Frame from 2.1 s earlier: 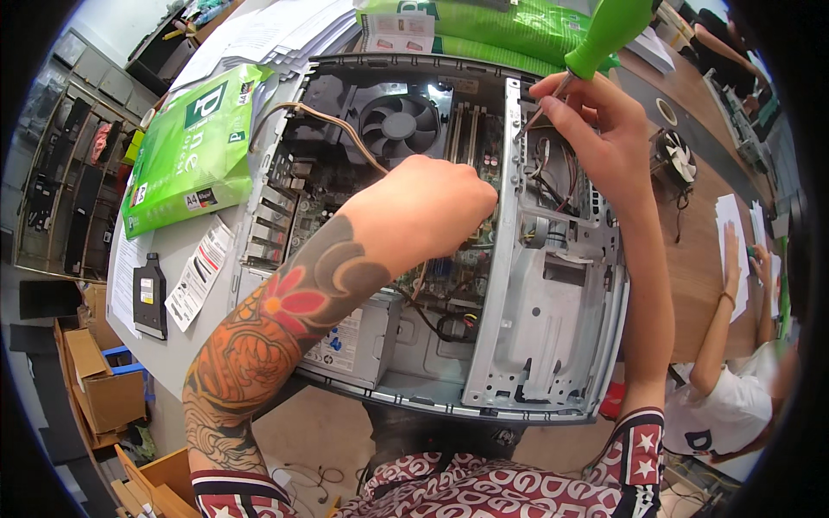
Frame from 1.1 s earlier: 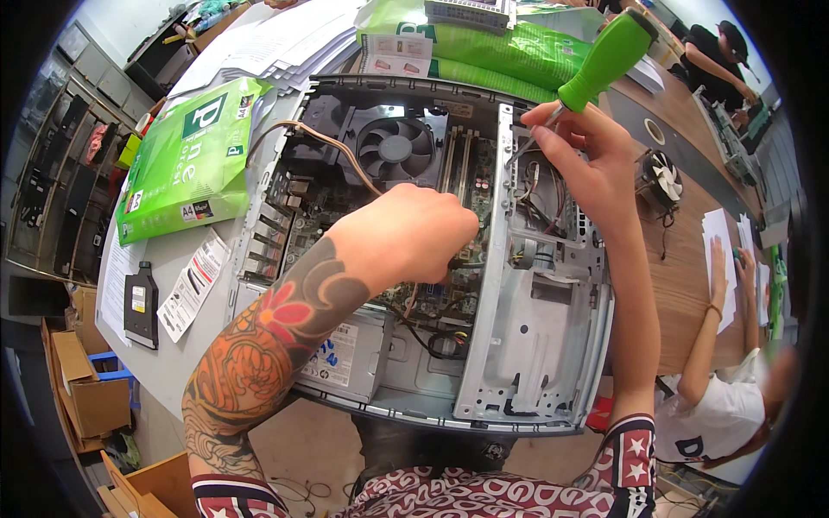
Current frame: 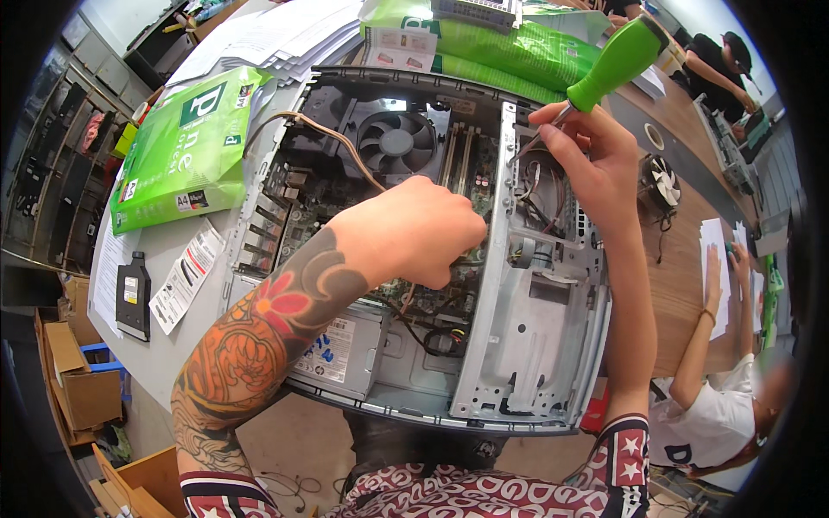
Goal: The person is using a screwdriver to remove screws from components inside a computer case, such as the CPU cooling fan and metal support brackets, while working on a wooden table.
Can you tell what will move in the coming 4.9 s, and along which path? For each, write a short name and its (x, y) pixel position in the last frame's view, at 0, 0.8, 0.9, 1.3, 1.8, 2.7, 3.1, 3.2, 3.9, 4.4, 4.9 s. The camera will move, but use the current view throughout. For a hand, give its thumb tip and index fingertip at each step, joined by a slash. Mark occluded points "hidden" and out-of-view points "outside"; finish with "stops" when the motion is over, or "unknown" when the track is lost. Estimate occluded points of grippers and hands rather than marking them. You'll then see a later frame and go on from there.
green-handled screwdriver: (591, 89) (592, 88) (593, 89) (594, 89) (594, 87) (585, 132) (545, 57) (529, 49) (505, 101) (493, 112) (488, 111)
left hand: (427, 261)/(428, 248) (425, 259)/(427, 249) (427, 260)/(429, 250) (429, 258)/(430, 247) (439, 246)/(431, 237) (479, 185)/(466, 171) (476, 140)/(456, 130) (468, 149)/(449, 141) (429, 218)/(434, 204) (417, 229)/(431, 218) (412, 232)/(433, 223)
right hand: (546, 131)/(538, 120) (549, 130)/(541, 121) (550, 130)/(541, 121) (551, 129)/(542, 118) (552, 128)/(543, 117) (526, 138)/(515, 128) (493, 102)/(481, 96) (493, 65)/(480, 67) (464, 95)/(489, 86) (446, 105)/(473, 119) (441, 111)/(473, 115)

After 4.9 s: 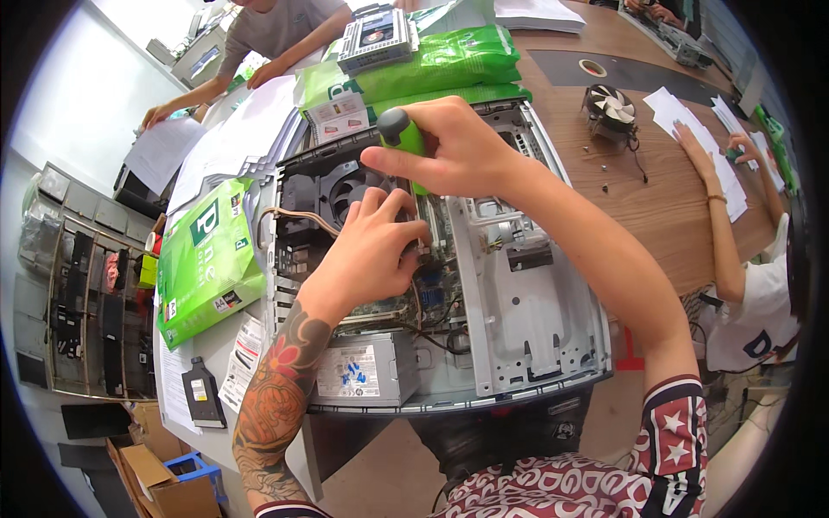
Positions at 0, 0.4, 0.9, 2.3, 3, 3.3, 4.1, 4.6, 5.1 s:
left hand: (407, 259)/(421, 246) (413, 254)/(423, 243) (411, 253)/(418, 243) (415, 251)/(432, 242) (424, 252)/(411, 244) (424, 246)/(413, 240) (427, 253)/(417, 243) (416, 254)/(420, 242) (409, 254)/(419, 242)

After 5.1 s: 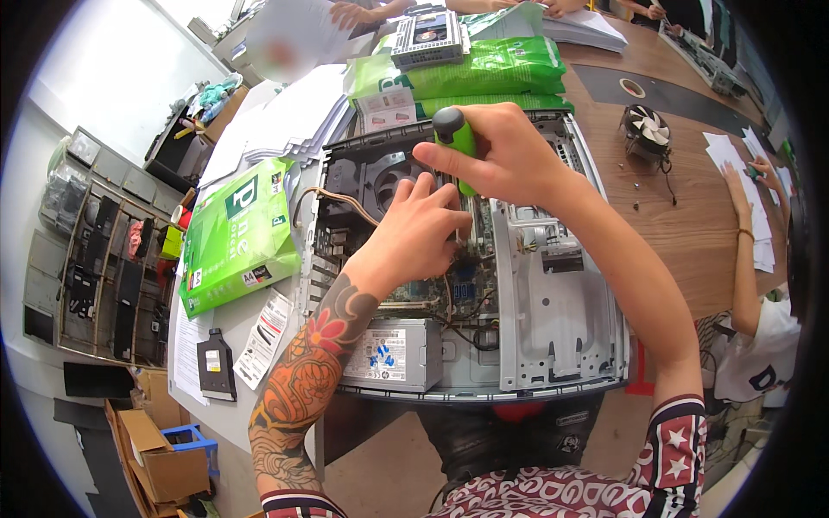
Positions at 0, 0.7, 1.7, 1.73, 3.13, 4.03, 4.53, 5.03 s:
green-handled screwdriver: (457, 141) (457, 141) hidden hidden (426, 214) stops
left hand: (446, 248)/(456, 238) (454, 249)/(448, 239) (453, 246)/(457, 238) (453, 245)/(457, 238) (419, 193)/(419, 179) stops

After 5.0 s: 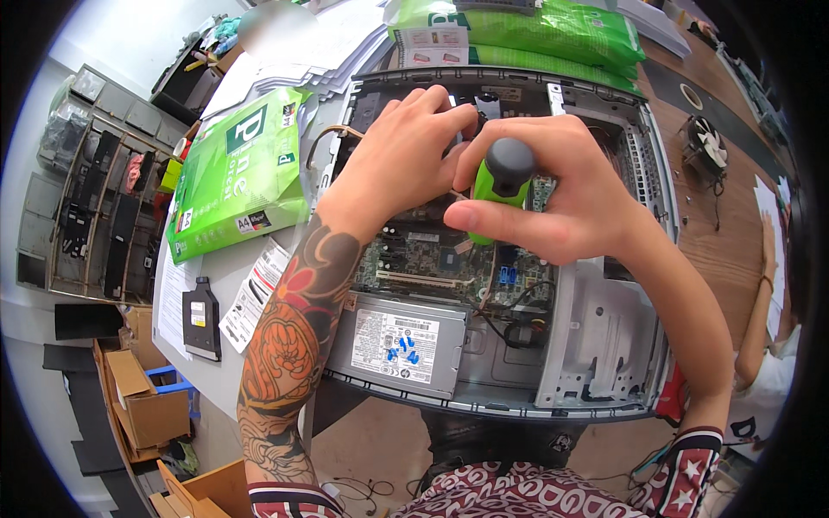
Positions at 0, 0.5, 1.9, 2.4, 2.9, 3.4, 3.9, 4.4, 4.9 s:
green-handled screwdriver: (496, 186) (502, 181) (571, 76) (572, 78) (570, 81) (570, 85) stops
left hand: (467, 153)/(466, 133) (466, 154)/(467, 129) (450, 266)/(436, 260) (448, 256)/(433, 254) (441, 252)/(437, 254) (440, 260)/(426, 260) (446, 265)/(429, 263) stops
right hand: (453, 226)/(466, 180) (455, 218)/(475, 176) (529, 63)/(542, 79) (525, 72)/(537, 81) (522, 79)/(533, 86) (524, 79)/(531, 83) (518, 87)/(529, 91) (520, 83)/(525, 82) (517, 85)/(533, 97)

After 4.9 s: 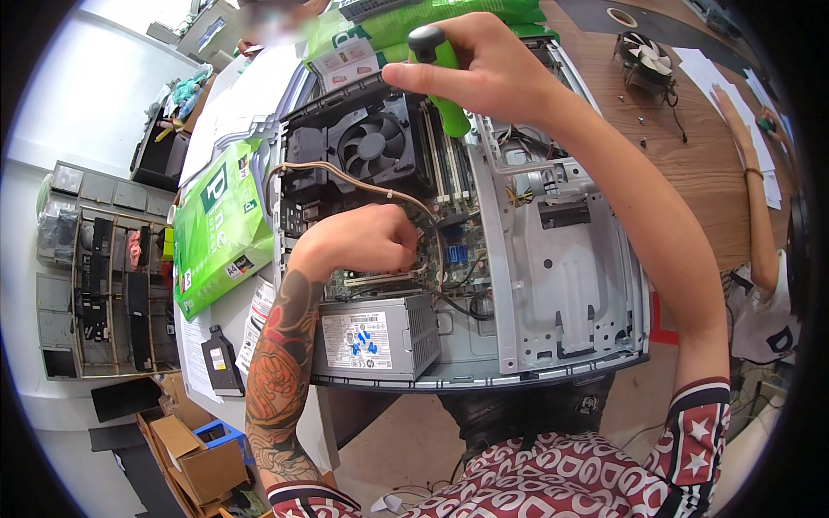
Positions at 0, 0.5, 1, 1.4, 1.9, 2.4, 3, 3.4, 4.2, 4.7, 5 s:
green-handled screwdriver: (440, 62) (438, 66) (432, 80) (437, 78) (441, 77) (497, 73) (441, 86) (441, 84) (425, 100) (413, 105) (421, 88)
left hand: (401, 259)/(394, 265) (413, 262)/(400, 263) (407, 265)/(404, 261) (418, 262)/(405, 258) (415, 252)/(405, 255) (419, 244)/(401, 252) (421, 241)/(406, 249) stops
right hand: (386, 83)/(420, 83) (389, 88)/(415, 85) (385, 102)/(413, 93) (391, 96)/(428, 94) (391, 94)/(409, 80) (388, 92)/(427, 85) (386, 62)/(422, 86) (386, 73)/(418, 80) (374, 108)/(408, 98) (362, 136)/(388, 107) (364, 114)/(400, 92)

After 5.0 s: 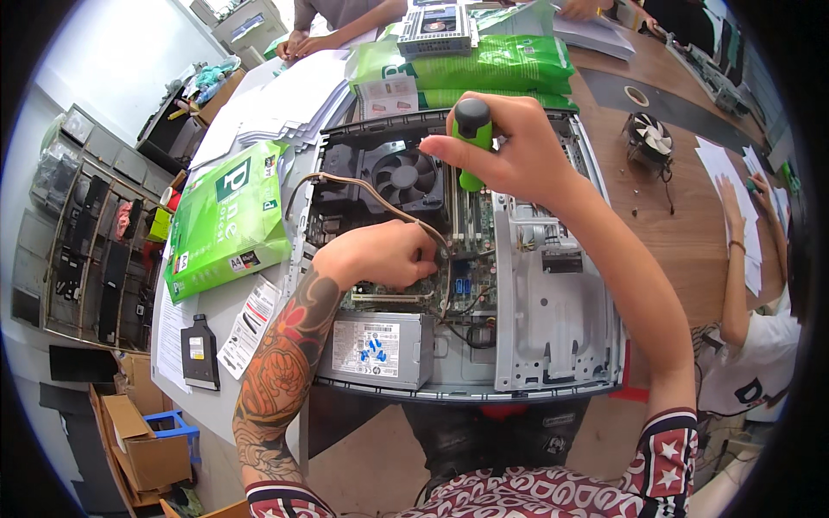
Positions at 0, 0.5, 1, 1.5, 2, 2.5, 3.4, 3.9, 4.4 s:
green-handled screwdriver: (471, 139) (488, 121) (493, 118) (485, 129) (485, 139) (481, 137) (484, 134) (482, 135) (479, 139)
left hand: (429, 271)/(415, 274) (469, 243)/(469, 201) (467, 244)/(461, 216) (461, 239)/(460, 226) (446, 244)/(458, 232) (439, 240)/(452, 235) (459, 242)/(444, 238) (449, 243)/(453, 231) (448, 242)/(449, 234)
right hand: (424, 148)/(451, 137) (441, 116)/(480, 118) (442, 120)/(482, 116) (438, 129)/(477, 125) (437, 142)/(479, 128) (434, 145)/(470, 126) (439, 139)/(478, 129) (443, 133)/(474, 130) (434, 147)/(469, 128)

